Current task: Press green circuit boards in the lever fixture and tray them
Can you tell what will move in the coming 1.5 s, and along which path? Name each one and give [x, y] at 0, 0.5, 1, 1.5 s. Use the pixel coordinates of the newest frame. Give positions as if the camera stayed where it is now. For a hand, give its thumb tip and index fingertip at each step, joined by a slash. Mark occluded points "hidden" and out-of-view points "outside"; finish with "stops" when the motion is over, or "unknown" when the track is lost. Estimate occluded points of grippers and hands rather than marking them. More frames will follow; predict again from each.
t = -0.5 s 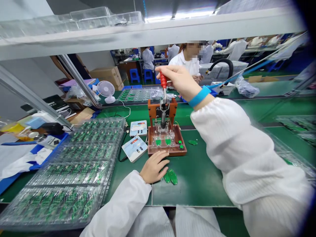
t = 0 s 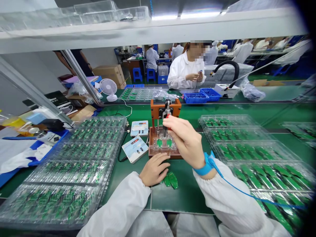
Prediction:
left hand: [166, 169]/[171, 167] [161, 163]/[160, 162] [141, 151]/[143, 132] [139, 151]/[140, 131]
right hand: [171, 131]/[161, 123] [168, 135]/[163, 126] stops

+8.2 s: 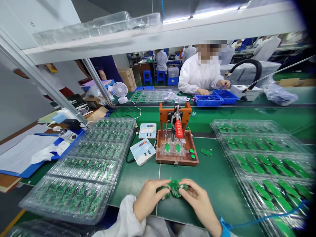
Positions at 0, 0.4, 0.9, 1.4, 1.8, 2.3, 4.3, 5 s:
red-handled fixture lever: [179, 130] [179, 130] [179, 130] [180, 131] [186, 92] [177, 90] stops
green oval circuit board: [167, 147] [167, 147] [167, 147] [167, 147] [167, 147] [167, 147] [259, 125] hidden
green oval circuit board: [178, 148] [178, 148] [178, 148] [178, 148] [178, 148] [178, 148] [258, 126] hidden
bunch of green circuit boards: [172, 189] [170, 184] [164, 183] stops
left hand: [168, 189]/[172, 181] [165, 177]/[168, 175] [159, 171]/[160, 172] [157, 171]/[150, 182] [157, 171]/[150, 181] [159, 161]/[161, 157] unknown
right hand: [180, 188]/[179, 185] [191, 184]/[183, 182] [201, 194]/[180, 177] [176, 140]/[174, 125] [186, 88]/[178, 81] [189, 130]/[187, 128] [253, 120]/[254, 118] [260, 117]/[259, 116]

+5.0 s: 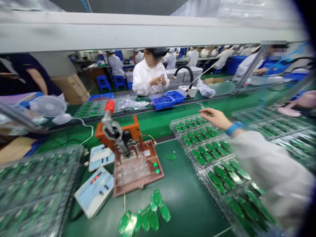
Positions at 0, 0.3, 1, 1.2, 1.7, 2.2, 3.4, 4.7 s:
red-handled fixture lever: [110, 106] [110, 106] [110, 106] [110, 106] [110, 106] [110, 106] [80, 120] [112, 162]
green oval circuit board: [124, 221] [124, 221] [124, 226] [123, 225] [126, 177] [126, 180] [116, 188] [116, 188]
green oval circuit board: [157, 197] [157, 197] [157, 202] [157, 203] [140, 173] [139, 175] [133, 179] [133, 179]
right hand: [199, 114]/[199, 113] [189, 192]/[183, 186] [158, 210]/[154, 199] [158, 209]/[154, 198] [138, 177]/[137, 168] [140, 178]/[137, 170] [74, 103]/[71, 93] [120, 186]/[102, 179]

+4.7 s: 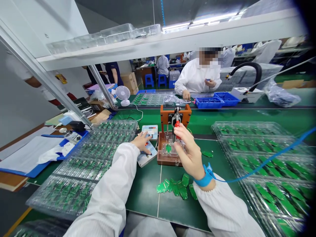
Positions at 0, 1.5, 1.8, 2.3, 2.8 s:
right hand: [176, 144]/[173, 131] [176, 144]/[173, 132] [175, 144]/[173, 132] [175, 144]/[173, 132] [181, 139]/[171, 131]

